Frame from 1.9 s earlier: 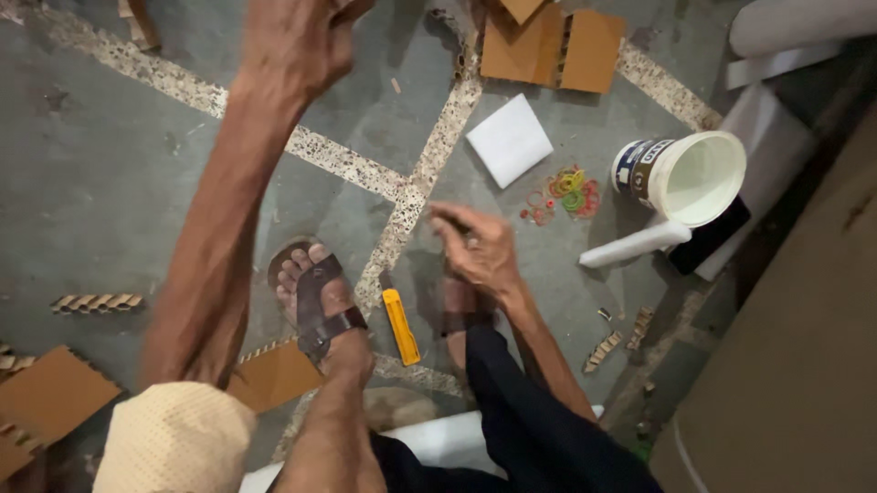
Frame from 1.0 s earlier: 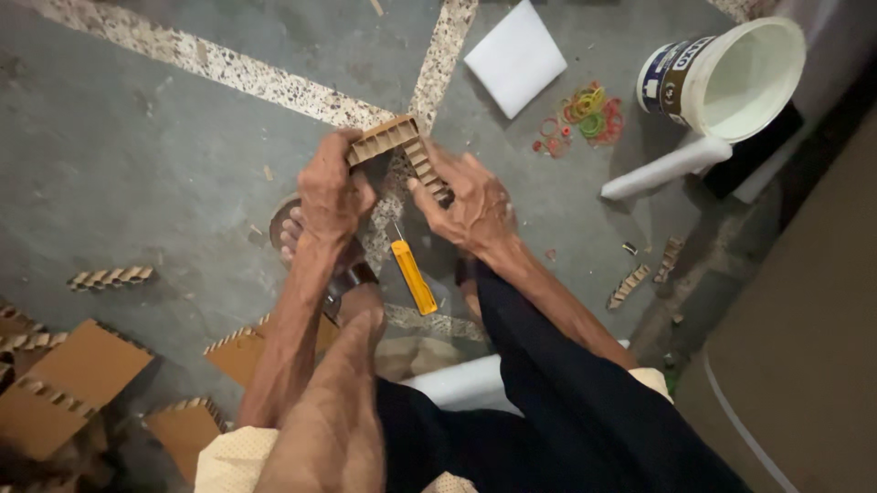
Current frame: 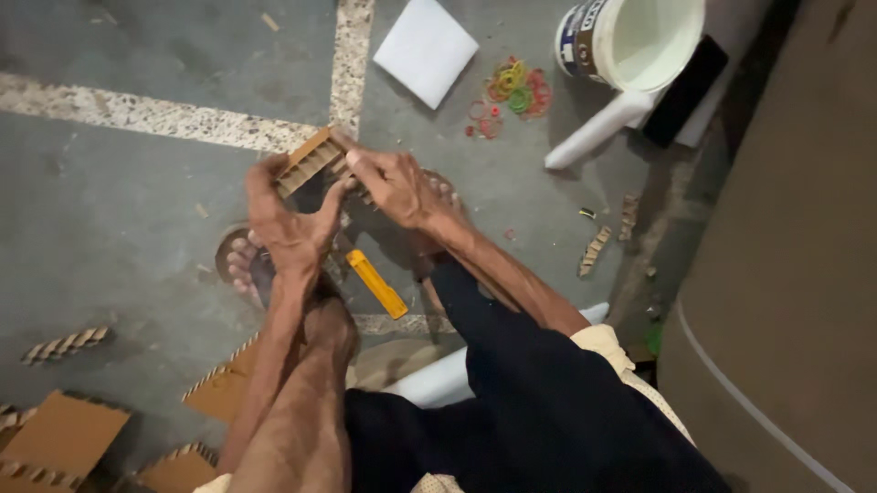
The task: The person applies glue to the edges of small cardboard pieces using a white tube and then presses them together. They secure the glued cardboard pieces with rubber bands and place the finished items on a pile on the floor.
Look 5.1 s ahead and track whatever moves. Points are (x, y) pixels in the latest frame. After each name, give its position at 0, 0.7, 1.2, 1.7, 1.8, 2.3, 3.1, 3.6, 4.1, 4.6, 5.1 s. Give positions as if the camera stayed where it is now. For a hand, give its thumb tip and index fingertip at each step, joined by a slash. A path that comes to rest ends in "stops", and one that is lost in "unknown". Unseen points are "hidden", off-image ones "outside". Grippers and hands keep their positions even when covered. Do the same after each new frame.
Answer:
folded honeycomb cardboard piece: (326, 155) (324, 159) (330, 165) (311, 172) (311, 172) (338, 167) (343, 199) (345, 202) (347, 200) (349, 200) (322, 152)
red rubber band: hidden hidden (451, 163) (374, 233) (357, 211) (350, 205) (342, 198) (345, 203) (346, 201) (352, 203) (325, 146)
left hand: (347, 183)/(285, 160) (348, 184)/(279, 159) (356, 192)/(260, 149) (352, 237)/(346, 214) (314, 224)/(327, 198) (277, 206)/(297, 148) (321, 213)/(303, 208) (322, 218)/(291, 205) (325, 218)/(288, 204) (326, 217)/(298, 207) (309, 227)/(269, 187)
right hand: (356, 156)/(339, 128) (482, 112)/(484, 109) (460, 147)/(458, 150) (397, 207)/(395, 206) (414, 204)/(403, 201) (390, 224)/(373, 134) (368, 192)/(378, 187) (367, 198)/(377, 187) (366, 198)/(379, 187) (372, 198)/(395, 188) (376, 149)/(391, 148)

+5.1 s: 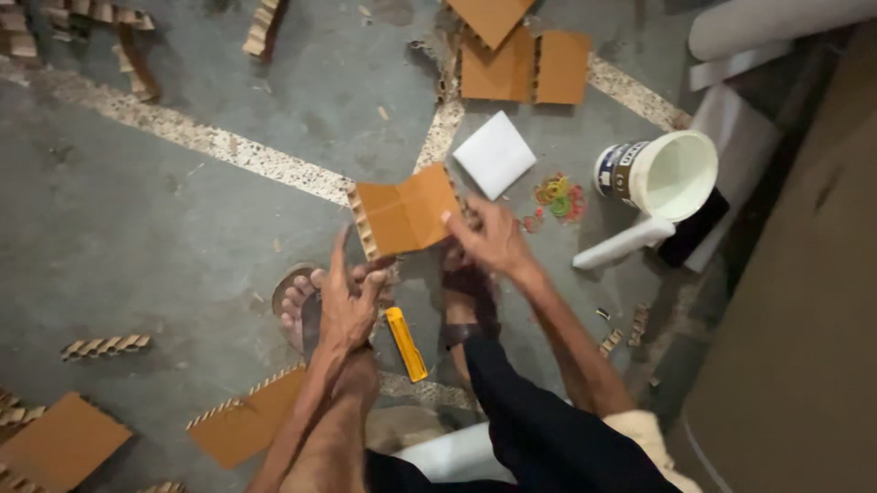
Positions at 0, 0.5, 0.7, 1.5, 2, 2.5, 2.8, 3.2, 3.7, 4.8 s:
folded honeycomb cardboard piece: (491, 16) (491, 16) (493, 16) (477, 40) (423, 210) (410, 230) stops
left hand: (380, 271)/(353, 234) (395, 290)/(390, 276) (394, 287)/(388, 274) (365, 252)/(370, 235) (372, 269)/(387, 229) (377, 250)/(391, 217) (396, 256)/(387, 212) (421, 242)/(382, 201) stops
right hand: (447, 218)/(455, 221) (561, 19)/(555, 17) (503, 35)/(504, 49) (502, 90)/(501, 113) (469, 238)/(474, 231) (431, 262)/(432, 234) (430, 249)/(422, 213) (443, 239)/(423, 206) (463, 244)/(445, 219) (535, 230)/(533, 232)

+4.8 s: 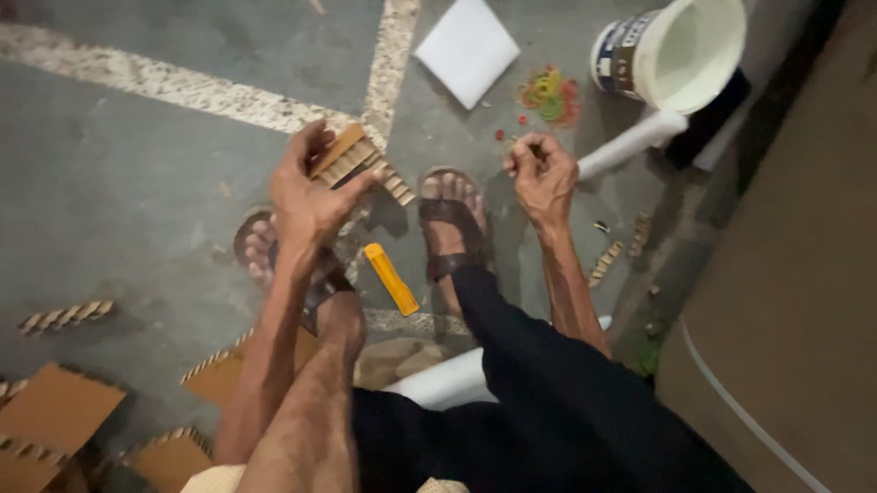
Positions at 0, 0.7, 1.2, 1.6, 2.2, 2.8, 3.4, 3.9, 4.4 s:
folded honeycomb cardboard piece: (359, 155) (361, 155) (333, 167) (333, 167) (363, 170) (368, 188) (365, 189) (400, 154) hidden
red rubber band: (513, 153) (488, 149) (391, 216) (356, 223) (364, 211) (367, 192) (367, 194) (393, 137) hidden
left hand: (378, 173)/(322, 120) (381, 175)/(325, 120) (387, 226)/(367, 179) (278, 208)/(302, 156) (324, 196)/(313, 163) (352, 203)/(334, 178) (348, 205)/(332, 182) (362, 238)/(343, 198) (362, 237)/(356, 216)
right hand: (519, 138)/(517, 140) (488, 159)/(491, 136) (405, 217)/(397, 179) (437, 208)/(409, 177) (403, 215)/(400, 152) (392, 189)/(392, 186) (389, 193)/(412, 198) (448, 118)/(453, 119) unknown

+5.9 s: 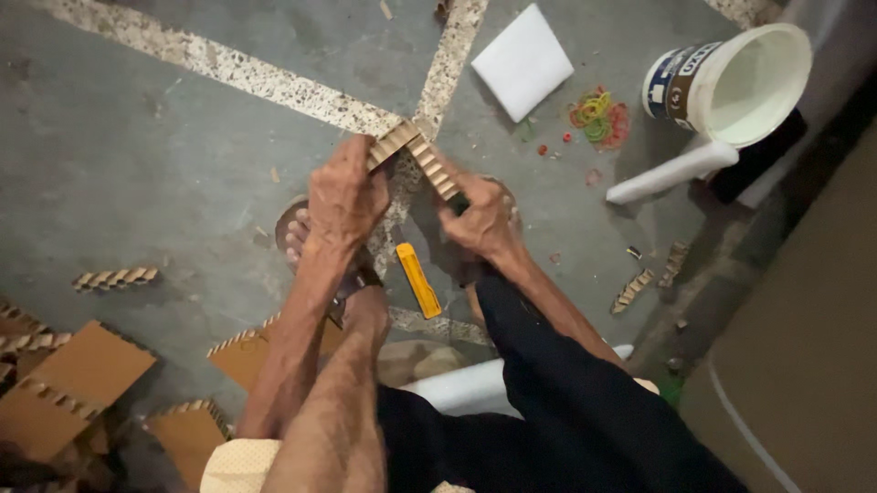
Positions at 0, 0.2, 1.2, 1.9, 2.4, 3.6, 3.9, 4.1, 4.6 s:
folded honeycomb cardboard piece: (411, 151) (410, 152) (400, 154) (402, 154) (386, 152) (417, 179) (419, 181) (419, 179) (404, 173)
yellow-green rubber band: hidden hidden hidden (522, 135) (450, 197) (423, 198) (418, 190) (417, 190) (408, 185)
left hand: (375, 168)/(369, 146) (395, 170)/(367, 118) (419, 176)/(359, 107) (420, 176)/(360, 110) (451, 205)/(419, 128) (382, 179)/(373, 172) (404, 200)/(378, 158) (398, 199)/(369, 160) (391, 196)/(358, 158)
right hand: (443, 200)/(437, 150) (449, 211)/(433, 149) (492, 156)/(481, 134) (527, 137)/(528, 141) (468, 205)/(474, 201) (442, 207)/(443, 175) (445, 185)/(444, 182) (441, 185)/(441, 183) (438, 189)/(442, 172)

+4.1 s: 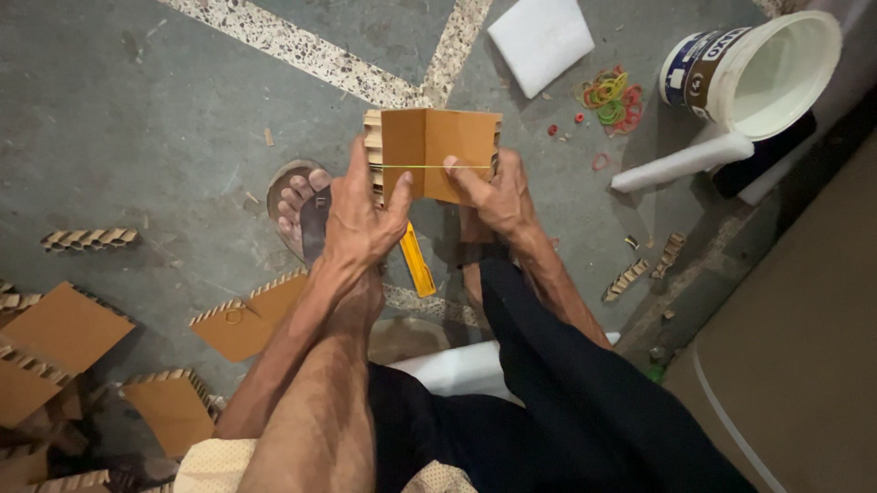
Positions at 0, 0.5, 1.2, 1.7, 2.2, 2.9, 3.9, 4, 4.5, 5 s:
folded honeycomb cardboard piece: (430, 156) (416, 148) outside hidden hidden hidden hidden hidden hidden hidden
left hand: (407, 176)/(379, 131) (400, 172)/(367, 128) (361, 219)/(359, 205) (266, 210)/(263, 200) (259, 227)/(253, 218) outside outside outside outside (2, 167)/outside
right hand: (453, 164)/(451, 162) (450, 168)/(453, 150) (538, 52)/(543, 71) (561, 117)/(568, 92) (594, 120)/(593, 105) outside (518, 0)/outside outside outside (477, 3)/outside

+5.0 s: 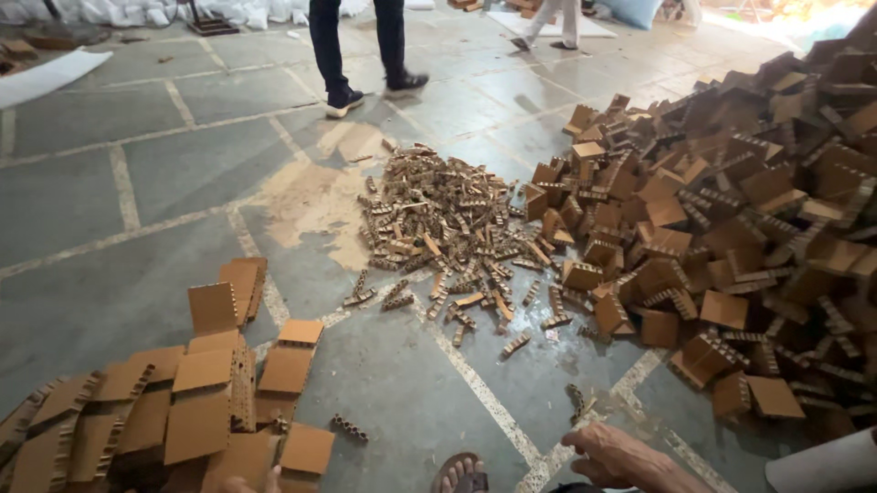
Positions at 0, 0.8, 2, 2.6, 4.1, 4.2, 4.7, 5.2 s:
notched honeycomb cardboard piece: hidden outside outside (506, 445) stops
notched honeycomb cardboard piece: (304, 455) (286, 461) (371, 453) stops
stack of cardboard pieces: (203, 404) (203, 404) (203, 404) (146, 414) (235, 403) (237, 405) (341, 431) (393, 414)
notched honeycomb cardboard piece: (290, 356) (290, 356) (290, 356) (290, 356) (310, 366) (314, 369) (407, 370) (407, 370)
left hand: (277, 447)/(240, 453) (281, 455)/(262, 457) outside/(301, 491) (138, 441)/(149, 459) (224, 413)/(175, 405) (228, 415)/(207, 414) (327, 437)/(312, 421) (419, 452)/(414, 428)
right hand: (576, 463)/(564, 442) (558, 456)/(545, 428) (545, 446)/(539, 422) (562, 455)/(558, 434) outside/(582, 474) outside/(594, 483) outside outside/(582, 485)

